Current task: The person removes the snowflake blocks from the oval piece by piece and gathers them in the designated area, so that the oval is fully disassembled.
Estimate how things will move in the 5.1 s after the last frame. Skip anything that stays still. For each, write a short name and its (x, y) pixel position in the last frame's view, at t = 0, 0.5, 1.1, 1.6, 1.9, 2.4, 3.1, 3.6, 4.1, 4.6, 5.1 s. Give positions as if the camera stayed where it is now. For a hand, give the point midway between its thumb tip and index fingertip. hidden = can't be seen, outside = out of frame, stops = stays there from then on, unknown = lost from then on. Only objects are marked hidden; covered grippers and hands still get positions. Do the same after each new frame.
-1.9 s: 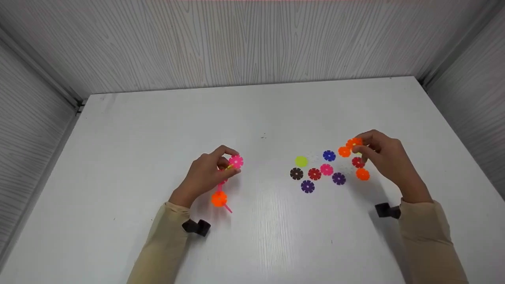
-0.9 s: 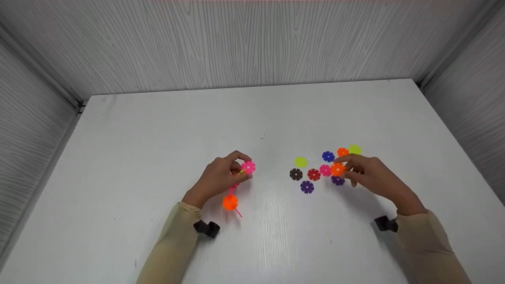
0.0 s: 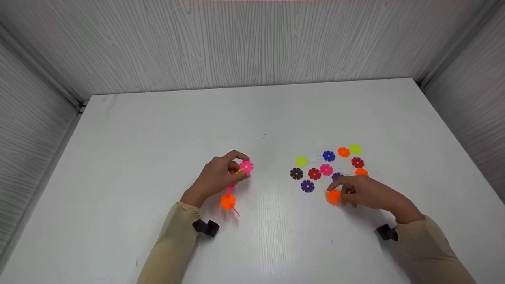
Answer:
pink snowflake block: (246, 166) (246, 167) (247, 168) (259, 172) (262, 171) (266, 173) (268, 173) (268, 173) (282, 163) (320, 141) (322, 129)
yellow snowflake block: (239, 171) (239, 172) (240, 173) (249, 175) (253, 175) (257, 175) (259, 174) (259, 173) (260, 172) (254, 165) (252, 165)
pink snowflake block: hidden hidden hidden hidden hidden (246, 175) (247, 177) (247, 176) (249, 174) (241, 167) (240, 165)
chain of snowflake blocks: (230, 192) (229, 192) (230, 193) (232, 197) (235, 198) (237, 198) (239, 199) (239, 198) (239, 197) (234, 190) (228, 193)
left hand: (245, 165) (245, 166) (246, 167) (257, 170) (259, 168) (257, 172) (256, 171) (256, 172) (255, 169) (252, 164) (252, 163)
right hand: (331, 191) (330, 193) (326, 185) (322, 170) (313, 166) (288, 166) (266, 170) (263, 171) (281, 161) (315, 138) (317, 126)

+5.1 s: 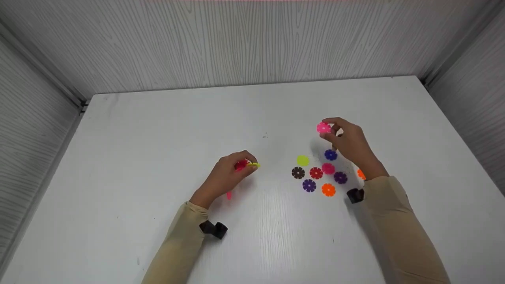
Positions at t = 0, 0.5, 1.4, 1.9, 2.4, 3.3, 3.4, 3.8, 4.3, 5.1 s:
pink snowflake block: (324, 129) (323, 124) (325, 122) (310, 152) (310, 152) (308, 153) (308, 153) (307, 146) (307, 140) (307, 139)
yellow snowflake block: (253, 165) (253, 165) (261, 171) stops
pink snowflake block: (241, 165) (241, 165) (249, 174) (250, 175) (250, 172) stops
chain of snowflake blocks: (230, 192) (229, 192) (237, 194) (239, 193) (243, 192) (241, 192) stops
left hand: (253, 163) (253, 164) (253, 173) (255, 173) (253, 170) stops
right hand: (319, 125) (318, 121) (321, 119) (315, 129) (315, 128) (304, 147) (304, 148) (304, 144) (303, 136) (303, 132)

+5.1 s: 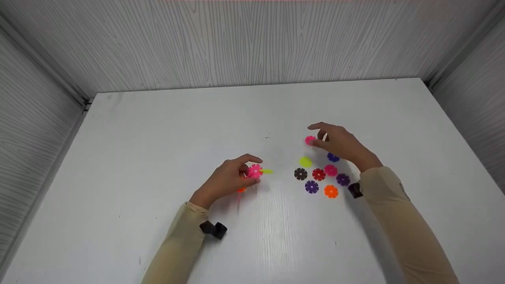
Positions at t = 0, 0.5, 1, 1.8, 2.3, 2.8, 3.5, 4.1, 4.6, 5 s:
yellow snowflake block: (267, 171) (267, 169) (268, 168) (272, 169) (275, 170) (302, 148) (337, 119) (342, 118) (339, 123) (336, 126)
pink snowflake block: (255, 170) (255, 169) (257, 169) (259, 170) (263, 172) (235, 163) (247, 158) (252, 156) (253, 159) (256, 161)
chain of snowflake blocks: (241, 190) (242, 189) (244, 189) (247, 190) (250, 192) (224, 185) (230, 167) (235, 166) stops
left hand: (257, 170) (255, 168) (257, 167) (259, 168) (263, 169) (237, 161) (245, 156) (249, 153) (248, 157) (250, 159)
right hand: (307, 133) (290, 145) (274, 160) (268, 168) (276, 167) unknown

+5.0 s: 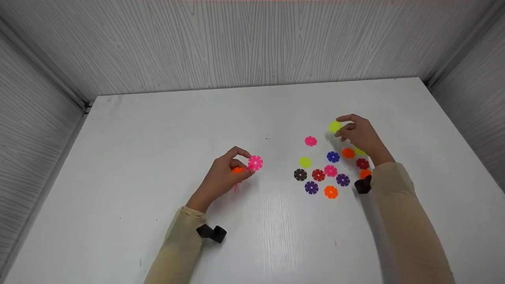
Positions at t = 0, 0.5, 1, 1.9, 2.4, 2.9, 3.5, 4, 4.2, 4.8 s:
yellow snowflake block: (335, 127) (333, 138) (331, 140) stops
pink snowflake block: (255, 163) (255, 164) (255, 164) (260, 168) (262, 168) (265, 171) (267, 169) (269, 167) (269, 167) (275, 168)
pink snowflake block: hidden hidden hidden (252, 171) (253, 169) (255, 168) (257, 168) (258, 165) (258, 166) (262, 166)
chain of snowflake blocks: (238, 170) (237, 170) (237, 171) (240, 170) (240, 169) (241, 169) (245, 169) (246, 168) stops
right hand: (333, 121) (329, 131) (328, 136) (322, 123) (300, 136) (283, 149) (267, 164) (263, 166) (262, 166) (268, 166)

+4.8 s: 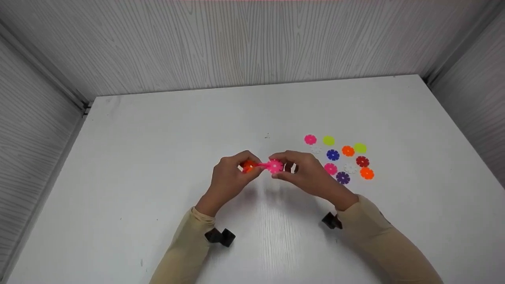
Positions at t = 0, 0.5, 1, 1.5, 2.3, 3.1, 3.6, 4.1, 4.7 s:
pink snowflake block: (275, 166) (325, 141) (364, 123) (366, 121) (354, 129) (348, 136) stops
pink snowflake block: (262, 165) (222, 149) (225, 156) (239, 158) (250, 167) (255, 170) (257, 173) (264, 174) (273, 170)
chain of snowflake blocks: (249, 166) (207, 153) (212, 160) (228, 161) (238, 165) (242, 166) (244, 168) (251, 170) (259, 168)
left hand: (258, 163) (222, 146) (221, 154) (232, 159) (242, 162) (244, 165) (245, 167) (252, 168) (262, 165)
right hand: (268, 165) (313, 139) (355, 119) (357, 116) (347, 125) (342, 132) (341, 131) (335, 130) (306, 147)

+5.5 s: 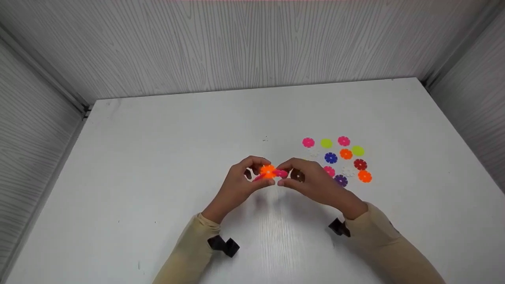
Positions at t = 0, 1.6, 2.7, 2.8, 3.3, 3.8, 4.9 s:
pink snowflake block: (281, 174) (350, 134) (317, 143) (313, 142) (300, 147) (297, 149) (293, 152)
chain of snowflake blocks: (267, 171) (218, 146) (243, 162) (243, 162) (243, 163) (243, 164) (249, 169)
left hand: (270, 169) (224, 146) (244, 160) (244, 161) (243, 161) (244, 162) (249, 166)
right hand: (274, 175) (337, 137) (313, 140) (309, 141) (296, 144) (293, 145) (282, 155)

